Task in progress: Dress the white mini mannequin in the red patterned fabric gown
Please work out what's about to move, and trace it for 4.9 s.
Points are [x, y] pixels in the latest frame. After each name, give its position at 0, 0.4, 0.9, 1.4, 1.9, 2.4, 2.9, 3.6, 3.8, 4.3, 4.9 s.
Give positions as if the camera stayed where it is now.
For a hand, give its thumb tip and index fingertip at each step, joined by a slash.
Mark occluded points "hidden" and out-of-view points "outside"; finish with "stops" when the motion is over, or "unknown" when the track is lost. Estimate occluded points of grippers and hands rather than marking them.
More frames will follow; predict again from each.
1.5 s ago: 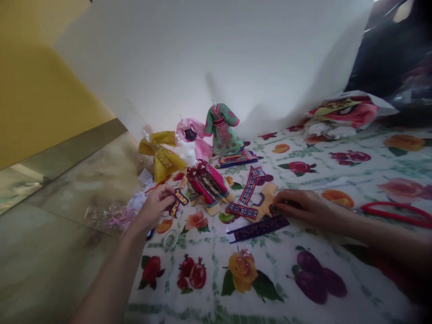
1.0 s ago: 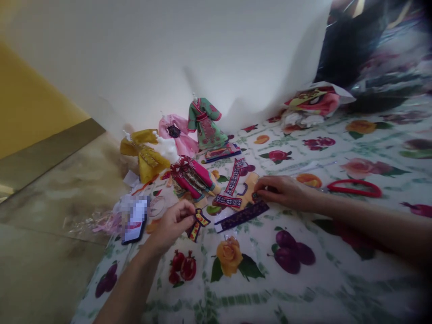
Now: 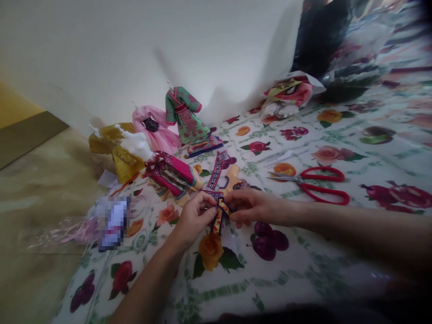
short yellow patterned trim with dark edging: [217, 221] [215, 218] [214, 212] [214, 211] [214, 211] [213, 216] [214, 227] hidden hidden hidden [185, 213]
long yellow patterned trim with dark edging: [225, 207] [225, 207] [227, 205] [227, 203] [227, 204] [232, 196] [241, 213] [245, 181] [245, 179] [250, 178] [252, 179]
left hand: [222, 209]/[215, 206] [219, 209]/[216, 204] [214, 209]/[212, 206] [209, 209]/[211, 209] [210, 212]/[213, 210] [208, 214]/[213, 210] [216, 220]/[217, 216] [195, 213]/[194, 206] [191, 211]/[191, 206] [194, 209]/[195, 204] [221, 234]/[228, 221]
right hand: [229, 219]/[224, 212] [228, 213]/[234, 215] [230, 206]/[232, 208] [230, 205]/[232, 207] [230, 206]/[233, 208] [235, 199]/[240, 202] [246, 213]/[248, 220] [249, 182]/[250, 187] [250, 178]/[252, 182] [254, 172]/[259, 177] [253, 178]/[260, 179]

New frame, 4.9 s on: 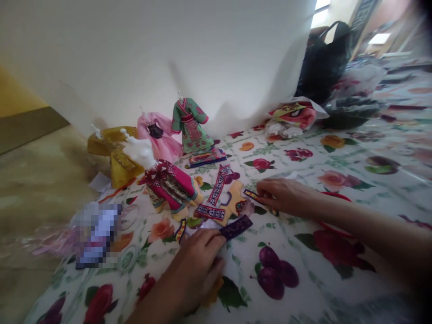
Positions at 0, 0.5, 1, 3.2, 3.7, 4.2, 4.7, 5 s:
long yellow patterned trim with dark edging: [257, 198] [264, 204] stops
right hand: [258, 197]/[265, 200] [265, 188]/[267, 190] [292, 166]/[290, 169] [303, 148]/[302, 151] [291, 171]/[291, 175] [290, 174]/[291, 175] [288, 172]/[291, 174] [295, 164]/[298, 168]

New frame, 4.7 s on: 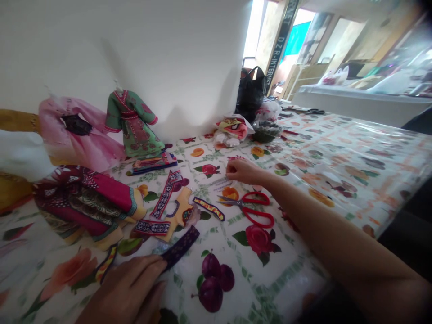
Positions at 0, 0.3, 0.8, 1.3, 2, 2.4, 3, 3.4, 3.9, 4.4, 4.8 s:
thin silver decorative strip: hidden hidden [220, 182] [216, 180] [155, 250] [138, 269] [151, 262] [150, 273] [149, 273] [162, 259] [164, 256]
left hand: [161, 284]/[166, 266] [162, 284]/[167, 266] [162, 284]/[166, 266] [160, 284]/[169, 267] [134, 255]/[148, 248] [136, 256]/[144, 268] [138, 263]/[149, 259] [149, 274]/[159, 284] [149, 285]/[150, 291] [144, 273]/[143, 285] [148, 268]/[142, 285]
right hand: [229, 176]/[231, 177] [234, 169]/[236, 172] [230, 178]/[231, 178] [221, 173]/[224, 176] [163, 252]/[176, 251] [146, 268]/[158, 266] [163, 259]/[171, 261] [147, 270]/[157, 270] [152, 262]/[164, 260] [180, 244]/[183, 248] [179, 241]/[183, 243]

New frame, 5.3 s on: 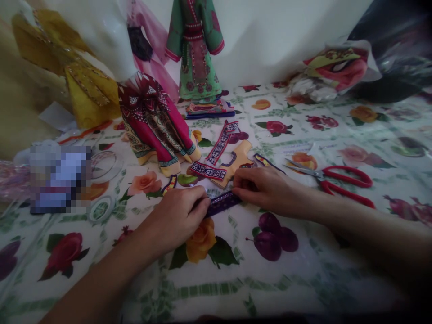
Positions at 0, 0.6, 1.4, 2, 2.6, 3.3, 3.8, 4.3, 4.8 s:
dark purple fabric band: [221, 203] [221, 203] [221, 203] [221, 203] [213, 208] [215, 206] [213, 208] [209, 209] [230, 201]
thin silver decorative strip: [221, 197] [220, 196] [222, 196] [225, 195] [213, 201] [213, 200] [211, 202] [208, 203] [228, 195]
left hand: [208, 199]/[198, 212] [209, 199]/[198, 211] [210, 199]/[199, 211] [211, 195]/[196, 213] [210, 189]/[201, 210] [206, 201]/[201, 210] [204, 197]/[197, 209] [199, 206]/[195, 214] [210, 217]/[220, 203]
right hand: [237, 189]/[241, 193] [236, 190]/[240, 194] [237, 188]/[243, 191] [245, 163]/[249, 172] [220, 195]/[227, 196] [222, 192]/[227, 195] [219, 195]/[226, 195] [212, 199]/[222, 194] [253, 198]/[236, 198]

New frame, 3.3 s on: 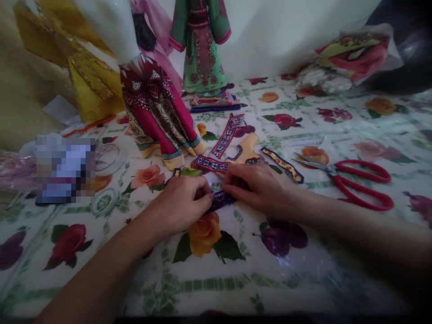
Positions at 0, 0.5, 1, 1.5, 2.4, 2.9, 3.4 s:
dark purple fabric band: [219, 201] [217, 202] [213, 203] [236, 195] [233, 197] [232, 198] [228, 197]
thin silver decorative strip: [218, 193] [216, 196] [212, 198] [234, 190] [231, 194] [230, 193] [226, 193]
left hand: [210, 195]/[206, 204] [209, 190]/[201, 203] [203, 200]/[199, 208] [215, 210]/[225, 197] [214, 226]/[220, 204] [214, 227]/[217, 207] [219, 224]/[224, 198]
right hand: [227, 186]/[232, 189] [224, 189]/[231, 189] [217, 193]/[227, 188] [261, 191]/[243, 191] [277, 216]/[251, 202] [281, 214]/[255, 203] [252, 218]/[232, 196]

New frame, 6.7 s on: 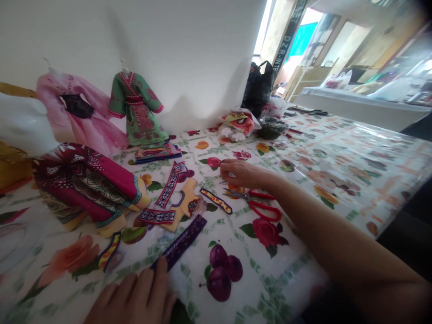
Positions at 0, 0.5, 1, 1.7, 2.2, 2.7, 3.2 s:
thin silver decorative strip: hidden [222, 175] [237, 153] [173, 261] [173, 268] [171, 269] [173, 271]
right hand: [227, 176]/[225, 180] [229, 170]/[229, 169] [242, 149]/[243, 149] [184, 260]/[177, 259] [180, 268]/[173, 265] [182, 268]/[174, 267] [182, 268]/[175, 270]

